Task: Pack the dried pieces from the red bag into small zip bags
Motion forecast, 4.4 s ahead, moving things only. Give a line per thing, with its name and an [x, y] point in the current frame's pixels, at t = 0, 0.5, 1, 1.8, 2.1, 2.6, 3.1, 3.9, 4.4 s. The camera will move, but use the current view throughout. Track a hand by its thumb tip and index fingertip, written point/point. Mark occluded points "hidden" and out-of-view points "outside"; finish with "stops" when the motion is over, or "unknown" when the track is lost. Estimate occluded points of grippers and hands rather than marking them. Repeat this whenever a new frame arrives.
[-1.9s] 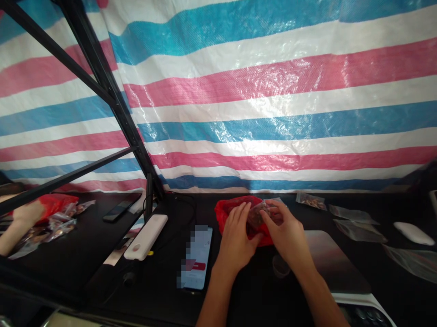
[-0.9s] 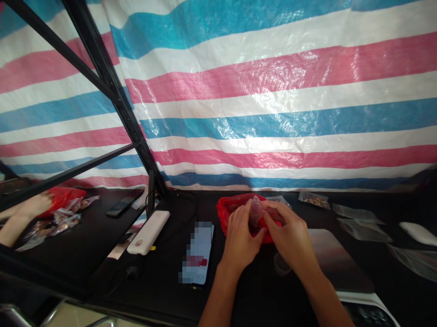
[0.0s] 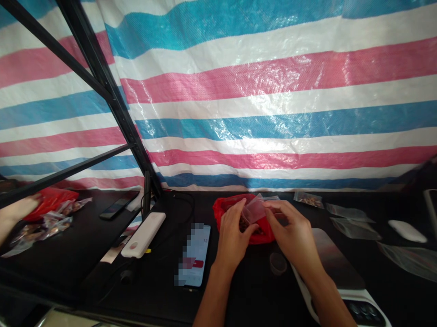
small clear zip bag: [254, 209] [359, 226] hidden hidden hidden hidden hidden hidden hidden
small clear zip bag: [309, 199] [309, 199] [306, 195] [252, 225] [245, 222] [239, 220] [242, 219] [252, 203] [251, 200]
left hand: [253, 224]/[245, 199] [244, 217]/[239, 202] [238, 215]/[238, 204] [248, 222]/[249, 229] [244, 223]/[242, 228] [247, 229]/[246, 231] [239, 222]/[239, 230] [221, 220]/[227, 208] [221, 213]/[226, 204]
right hand: [268, 207]/[261, 205] [384, 232]/[386, 224] [307, 198]/[306, 195] [269, 225]/[258, 215] [263, 226]/[255, 217] [252, 229]/[247, 228] [261, 219]/[260, 221] [261, 201]/[260, 192] [262, 200]/[256, 190]

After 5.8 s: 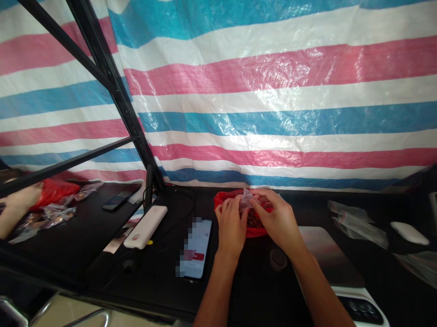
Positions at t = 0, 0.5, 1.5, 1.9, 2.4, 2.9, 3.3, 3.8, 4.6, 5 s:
small clear zip bag: [246, 200] [344, 204] [355, 215] [355, 215] [355, 215] [355, 215] [355, 215] [355, 215] hidden hidden
small clear zip bag: [278, 201] [278, 201] [286, 196] [264, 230] [249, 218] [245, 211] [252, 221] [253, 212] [247, 186] [248, 190]
left hand: [245, 208]/[244, 196] [238, 213]/[240, 200] [233, 216]/[240, 214] [243, 212]/[237, 221] [244, 219]/[239, 225] [248, 222]/[244, 228] [254, 224]/[254, 235] [247, 208]/[247, 221] [233, 186]/[235, 195] [252, 210]/[244, 187]
right hand: [254, 198]/[250, 192] [362, 210]/[364, 206] [289, 207]/[282, 196] [270, 225]/[265, 225] [277, 212]/[269, 211] [250, 227]/[246, 225] [257, 228]/[258, 237] [270, 207]/[267, 212] [256, 183]/[259, 179] [251, 193]/[250, 184]

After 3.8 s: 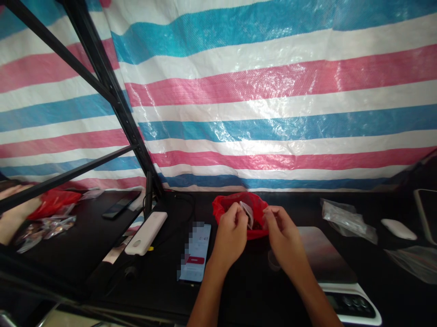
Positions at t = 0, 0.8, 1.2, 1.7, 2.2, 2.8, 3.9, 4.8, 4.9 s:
small clear zip bag: [247, 213] [245, 192] [246, 196] [243, 200] [244, 200] [243, 200] [244, 199] [254, 195] [267, 191]
left hand: [243, 211]/[243, 224] [230, 191]/[233, 199] [249, 213]/[241, 190] [243, 210]/[233, 191] [246, 213]/[237, 190] [243, 210]/[236, 188] [244, 209]/[236, 186] [249, 206]/[240, 188] [248, 205]/[241, 188]
right hand: [265, 209]/[263, 214] [251, 186]/[255, 183] [247, 196]/[247, 188] [254, 195]/[248, 187] [252, 196]/[249, 191] [251, 197]/[248, 194] [252, 195]/[249, 192] [268, 195]/[259, 190] [284, 191]/[276, 185]

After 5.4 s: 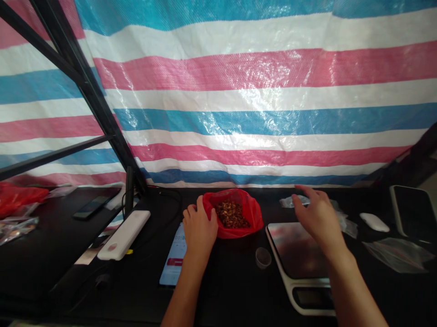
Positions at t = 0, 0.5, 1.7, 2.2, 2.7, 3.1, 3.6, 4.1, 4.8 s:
small clear plastic cup: [263, 258] [263, 258] [263, 258] [241, 245] stops
digital kitchen scale: [307, 266] [307, 266] [307, 266] [307, 265] [304, 263] [305, 260] [301, 252] stops
left hand: [209, 208]/[201, 195] [210, 206]/[217, 192] [266, 250]/[262, 221] [242, 249]/[247, 224] [285, 302]/[282, 256] [285, 295]/[280, 248] [287, 287]/[286, 241] [286, 286]/[283, 247] [284, 289]/[282, 247]
right hand: [292, 196]/[293, 187] [260, 208]/[245, 204] [303, 225]/[299, 220] [294, 225]/[297, 235] [305, 246]/[301, 221] [324, 282]/[305, 229] [321, 275]/[303, 224] [313, 253]/[310, 219] [342, 229]/[338, 219]

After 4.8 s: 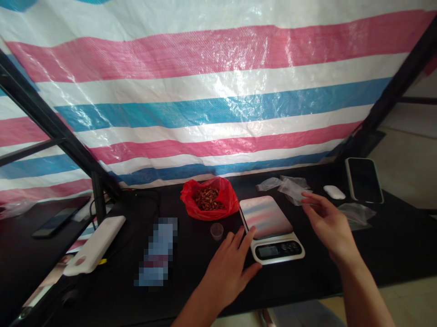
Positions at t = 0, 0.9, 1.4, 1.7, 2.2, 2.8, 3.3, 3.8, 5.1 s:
left hand: [257, 265]/[254, 228] [257, 265]/[255, 229] [256, 264]/[256, 230] [257, 264]/[256, 230] [258, 265]/[256, 230] [258, 267]/[254, 229] [258, 265]/[254, 229] [259, 266]/[256, 230] [188, 215]/[189, 211]
right hand: [304, 203]/[302, 195] [297, 218]/[296, 201] [292, 240]/[283, 211] [296, 242]/[282, 211] [295, 242]/[284, 209] [290, 233]/[286, 206] [292, 239]/[284, 208] [292, 211]/[285, 197] [221, 238]/[225, 217]

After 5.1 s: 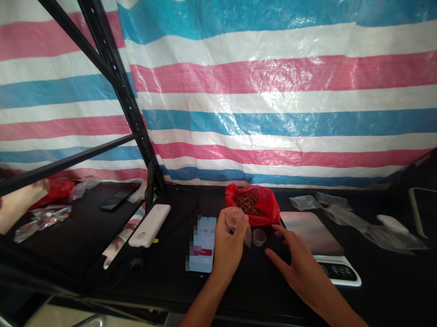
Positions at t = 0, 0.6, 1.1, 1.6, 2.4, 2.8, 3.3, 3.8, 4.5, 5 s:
small clear plastic cup: [259, 237] [263, 210] [259, 203] [251, 204] [260, 206] [256, 206] [255, 213] [253, 214] [248, 205] [249, 205]
small clear zip bag: [238, 223] [237, 222] [236, 221] [238, 226] [233, 216] [243, 218] [248, 220] [249, 221] [238, 220] [236, 219]
right hand: [268, 243]/[271, 223] [265, 216]/[260, 203] [266, 209]/[258, 206] [257, 211]/[250, 206] [255, 208]/[252, 198] [263, 209]/[255, 199] [261, 216]/[249, 206] [263, 214]/[246, 208] [255, 209]/[247, 204] [254, 212]/[245, 203]

